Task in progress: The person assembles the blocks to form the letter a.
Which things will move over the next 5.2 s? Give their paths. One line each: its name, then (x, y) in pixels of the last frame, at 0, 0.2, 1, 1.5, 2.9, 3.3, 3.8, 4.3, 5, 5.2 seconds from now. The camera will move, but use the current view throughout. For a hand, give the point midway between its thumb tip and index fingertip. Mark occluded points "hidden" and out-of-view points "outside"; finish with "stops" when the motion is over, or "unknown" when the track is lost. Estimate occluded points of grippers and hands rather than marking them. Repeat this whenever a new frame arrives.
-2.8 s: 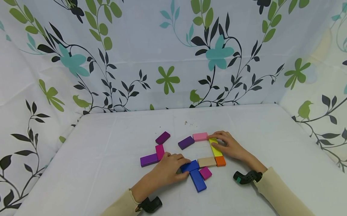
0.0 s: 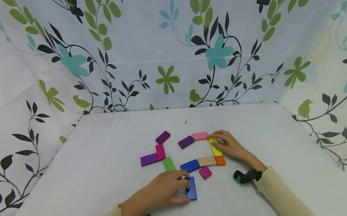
blue rectangular block: (191, 188) (190, 188) (184, 184) (191, 180) stops
green rectangular block: (169, 164) (169, 164) (169, 164) (169, 164) (171, 173) (174, 171) (186, 178) (199, 187) (208, 202) (208, 202)
left hand: (187, 195) (186, 195) (182, 190) (178, 180) (169, 173) (172, 171) (183, 178) (197, 187) (206, 200) (207, 201)

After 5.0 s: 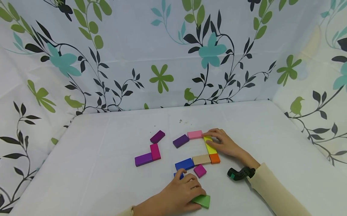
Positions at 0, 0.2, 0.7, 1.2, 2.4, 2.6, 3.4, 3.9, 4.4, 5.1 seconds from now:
left hand: (201, 199) (201, 199) (199, 196) (199, 196) (186, 173) (179, 170) (159, 159) (150, 157) (146, 159) (150, 159)

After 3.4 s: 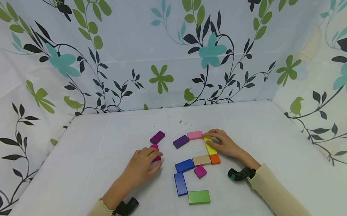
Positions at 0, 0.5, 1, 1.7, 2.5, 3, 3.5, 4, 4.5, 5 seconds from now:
bright purple rectangular block: (145, 160) (147, 160) (145, 160) (150, 161) (168, 159) (180, 161) (191, 165) (202, 169) (201, 171) (197, 175)
left hand: (159, 159) (150, 158) (146, 160) (150, 160) (169, 158) (180, 160) (193, 164) (203, 168) (204, 171) (199, 176)

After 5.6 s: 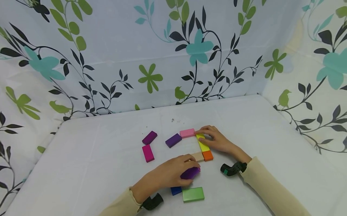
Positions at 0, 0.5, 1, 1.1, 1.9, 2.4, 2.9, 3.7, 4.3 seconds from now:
bright purple rectangular block: (190, 173) (198, 173) (207, 172) (208, 172) (209, 177) (209, 174) (210, 172) (212, 170) (212, 169)
left hand: (194, 174) (201, 173) (210, 173) (211, 174) (205, 179) (207, 176) (207, 175) (206, 173) (201, 171)

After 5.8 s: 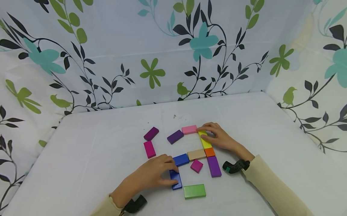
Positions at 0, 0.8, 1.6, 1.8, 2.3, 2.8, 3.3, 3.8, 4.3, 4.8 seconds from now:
left hand: (175, 178) (184, 191) (184, 186) (178, 176) (158, 155) (152, 153) (149, 150) (146, 147) (148, 147) (155, 148)

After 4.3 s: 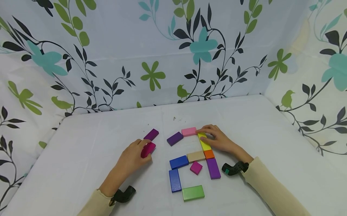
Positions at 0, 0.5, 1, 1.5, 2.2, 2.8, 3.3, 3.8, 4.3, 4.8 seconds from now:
magenta rectangular block: (149, 150) (155, 150) (164, 152) (174, 156) (186, 161) (200, 169) (209, 176) stops
left hand: (148, 148) (155, 149) (164, 151) (173, 154) (185, 159) (198, 167) (206, 176) (204, 177) stops

